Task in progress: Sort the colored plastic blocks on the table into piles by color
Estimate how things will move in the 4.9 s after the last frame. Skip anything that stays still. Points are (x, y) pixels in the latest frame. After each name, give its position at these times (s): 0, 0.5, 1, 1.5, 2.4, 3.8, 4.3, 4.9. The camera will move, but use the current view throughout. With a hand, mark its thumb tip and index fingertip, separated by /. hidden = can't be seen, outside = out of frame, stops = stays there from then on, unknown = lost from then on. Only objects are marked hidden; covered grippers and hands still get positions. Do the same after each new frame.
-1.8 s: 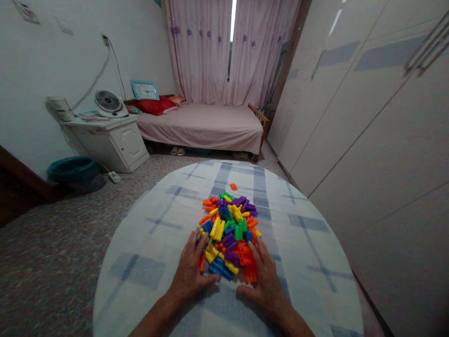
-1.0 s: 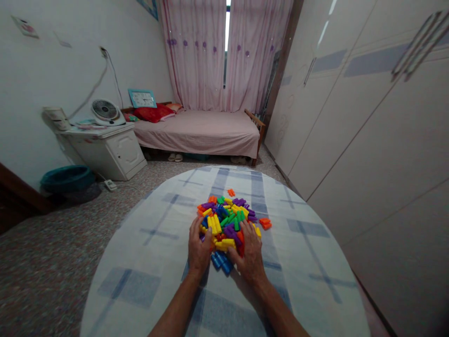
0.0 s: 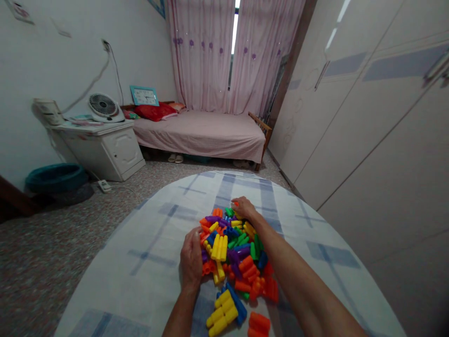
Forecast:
orange plastic block: (236, 204) (240, 216) hidden hidden hidden hidden hidden hidden
right hand: (233, 205)/(231, 202) (242, 221)/(235, 206) (276, 241)/(275, 231) (267, 241)/(262, 231) (280, 260)/(269, 239) (273, 249)/(271, 238) stops

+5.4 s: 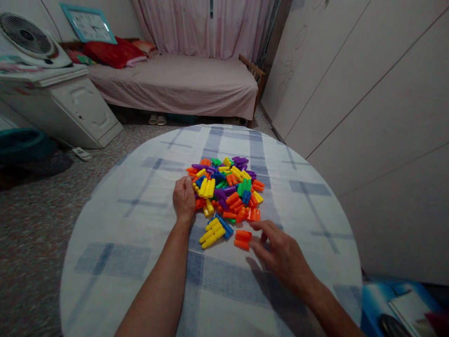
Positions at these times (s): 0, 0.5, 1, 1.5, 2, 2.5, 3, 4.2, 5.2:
orange plastic block: (243, 240) (242, 222) (242, 214) hidden hidden hidden hidden hidden hidden
long stacked yellow blocks: (212, 233) (212, 233) (212, 233) (212, 233) (212, 233) (208, 223) (209, 217) stops
blue plastic block: (226, 227) (226, 227) (226, 227) (226, 227) (226, 227) (223, 227) (224, 217) stops
left hand: (187, 178)/(195, 179) (187, 177)/(195, 178) (191, 177)/(195, 176) (200, 178)/(201, 173) (190, 175)/(198, 173) stops
right hand: (254, 239)/(250, 226) (242, 231)/(242, 214) (261, 199)/(265, 192) (242, 191)/(246, 184) (227, 193)/(233, 175) (211, 231)/(223, 201) (231, 213)/(233, 192) (238, 154)/(234, 154) (252, 186)/(250, 183)

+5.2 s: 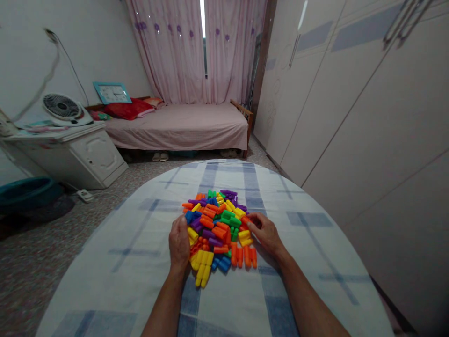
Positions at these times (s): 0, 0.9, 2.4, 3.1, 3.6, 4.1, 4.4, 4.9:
orange plastic block: (246, 221) (275, 208) stops
orange plastic block: hidden (245, 228) (247, 225) (256, 220) (278, 210) (285, 213) (277, 207) (263, 198)
right hand: (248, 223)/(246, 219) (279, 210)/(279, 207) (251, 222)/(252, 224) (255, 220)/(256, 221) (272, 212)/(274, 211) (280, 212)/(282, 210) (266, 212)/(265, 209) (249, 224)/(246, 211)

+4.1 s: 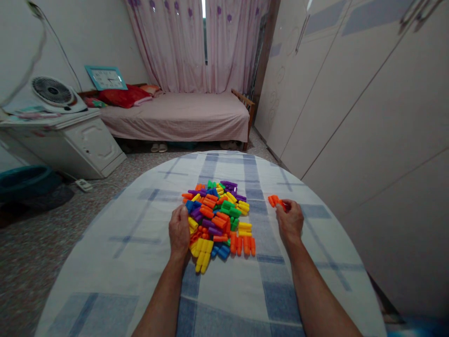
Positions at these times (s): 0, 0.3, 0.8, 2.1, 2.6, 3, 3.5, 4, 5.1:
orange plastic block: (284, 204) (276, 199) (263, 190) stops
yellow plastic block: (243, 207) (243, 207) (243, 207) hidden (277, 215) (274, 221) stops
yellow plastic block: (245, 229) (245, 229) (245, 229) (245, 229) (245, 229) (245, 229) (244, 228) (281, 211) (280, 214)
right hand: (280, 203)/(282, 202) (266, 203)/(265, 200) (248, 214)/(245, 202) unknown

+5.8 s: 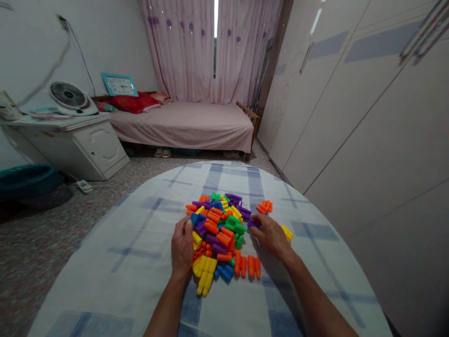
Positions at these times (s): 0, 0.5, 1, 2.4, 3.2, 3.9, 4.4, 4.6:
purple plastic block: (253, 223) (245, 187) hidden (239, 191) stops
purple plastic block: (234, 198) (234, 198) (231, 196) (248, 189) stops
purple plastic block: hidden hidden hidden (236, 202) (236, 197) (252, 192) stops
right hand: (254, 226)/(251, 219) (245, 192)/(245, 190) (235, 196)/(233, 192) (251, 192)/(248, 190) (236, 199)/(235, 195) (257, 190)/(253, 189) (246, 209)/(237, 203) (249, 209)/(242, 205)

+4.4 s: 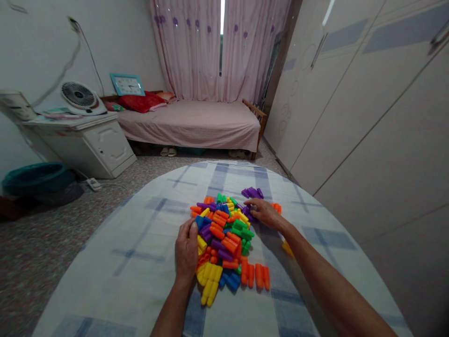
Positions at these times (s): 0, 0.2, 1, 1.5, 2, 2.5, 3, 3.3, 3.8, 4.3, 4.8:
purple plastic block: (246, 211) (249, 211) (239, 190) stops
small yellow plastic block: hidden hidden (244, 219) (244, 219) (244, 217) (276, 244) hidden hidden hidden hidden hidden
right hand: (253, 211)/(244, 205) (256, 212)/(248, 207) (246, 192)/(242, 190) (255, 221)/(250, 216) (248, 222)/(243, 215) (284, 249)/(273, 236) (256, 231)/(250, 222) (250, 229)/(246, 222) (250, 230)/(244, 219) (249, 231)/(245, 223) (255, 234)/(255, 226)

